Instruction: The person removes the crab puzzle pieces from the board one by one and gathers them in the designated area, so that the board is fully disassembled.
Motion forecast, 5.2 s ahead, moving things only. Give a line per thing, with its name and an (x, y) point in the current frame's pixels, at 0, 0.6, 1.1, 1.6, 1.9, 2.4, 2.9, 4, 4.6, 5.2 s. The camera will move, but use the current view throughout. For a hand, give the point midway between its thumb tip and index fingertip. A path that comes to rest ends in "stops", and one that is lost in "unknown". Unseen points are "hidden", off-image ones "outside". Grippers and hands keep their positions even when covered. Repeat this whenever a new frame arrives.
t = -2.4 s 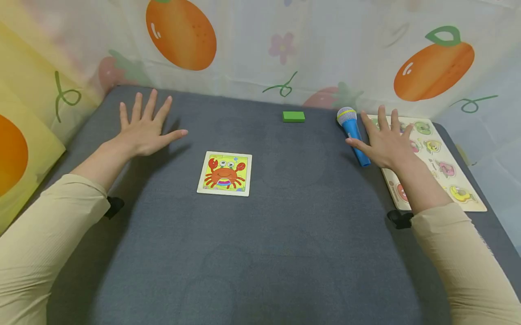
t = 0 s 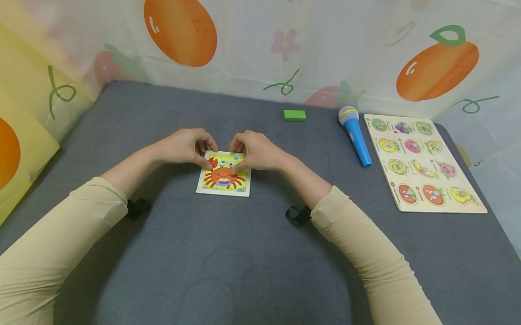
right hand: (226, 163) (214, 161) (213, 160) (211, 160) (210, 161) (211, 161) (212, 160) (210, 158) (210, 154) (211, 150)

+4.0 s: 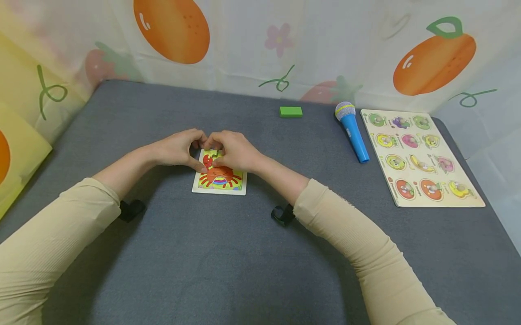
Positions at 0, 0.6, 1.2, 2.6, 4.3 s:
jigsaw piece with crab's left claw: (208, 159) (209, 158) (209, 155) (262, 132) (275, 134)
right hand: (205, 157) (205, 152) (206, 149) (258, 127) (271, 130)

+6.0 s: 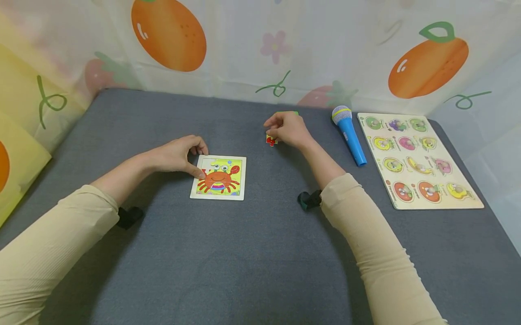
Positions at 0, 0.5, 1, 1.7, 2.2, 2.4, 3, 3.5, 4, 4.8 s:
right hand: (261, 130) (243, 138) (224, 148) (212, 160) (212, 166) stops

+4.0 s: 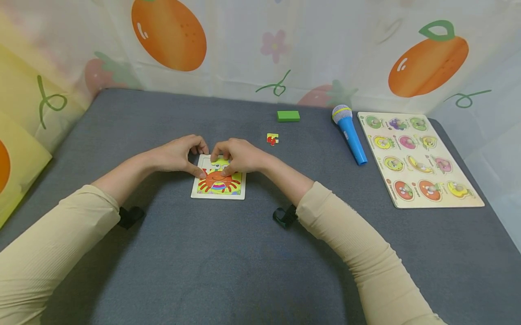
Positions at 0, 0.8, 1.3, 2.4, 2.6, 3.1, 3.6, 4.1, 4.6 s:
jigsaw piece with crab's eyes: (220, 163) (221, 163) (221, 163) (222, 164) (223, 160) (240, 149) (269, 139) (288, 132) (292, 136)
left hand: (203, 165) (203, 165) (206, 165) (209, 166) (210, 166) (209, 166) (212, 166) (217, 168) (217, 167)
right hand: (213, 168) (213, 168) (213, 165) (218, 160) (219, 156) (235, 145) (265, 136) (284, 130) (289, 134)

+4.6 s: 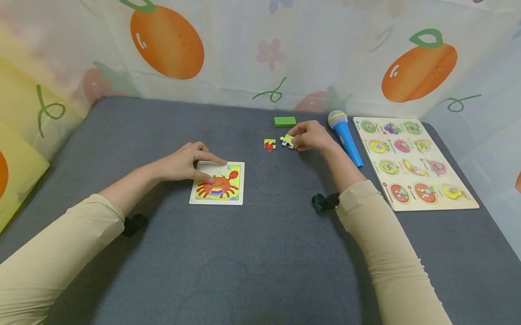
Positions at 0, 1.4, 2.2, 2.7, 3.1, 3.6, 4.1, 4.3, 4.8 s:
right hand: (286, 139) (286, 141) (287, 140) (280, 133) (261, 141) (239, 157) (229, 170) stops

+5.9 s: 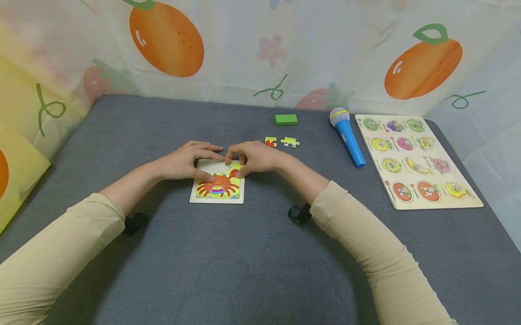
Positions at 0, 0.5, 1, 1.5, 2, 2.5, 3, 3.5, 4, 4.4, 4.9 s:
jigsaw piece with crab's right claw: (234, 170) (234, 170) (234, 170) (234, 170) (234, 170) (234, 170) (234, 169) (241, 163) (263, 150) (276, 145) (296, 140)
right hand: (227, 171) (227, 171) (227, 171) (227, 171) (227, 170) (228, 167) (227, 163) (235, 155) (255, 143) (269, 137) (287, 133)

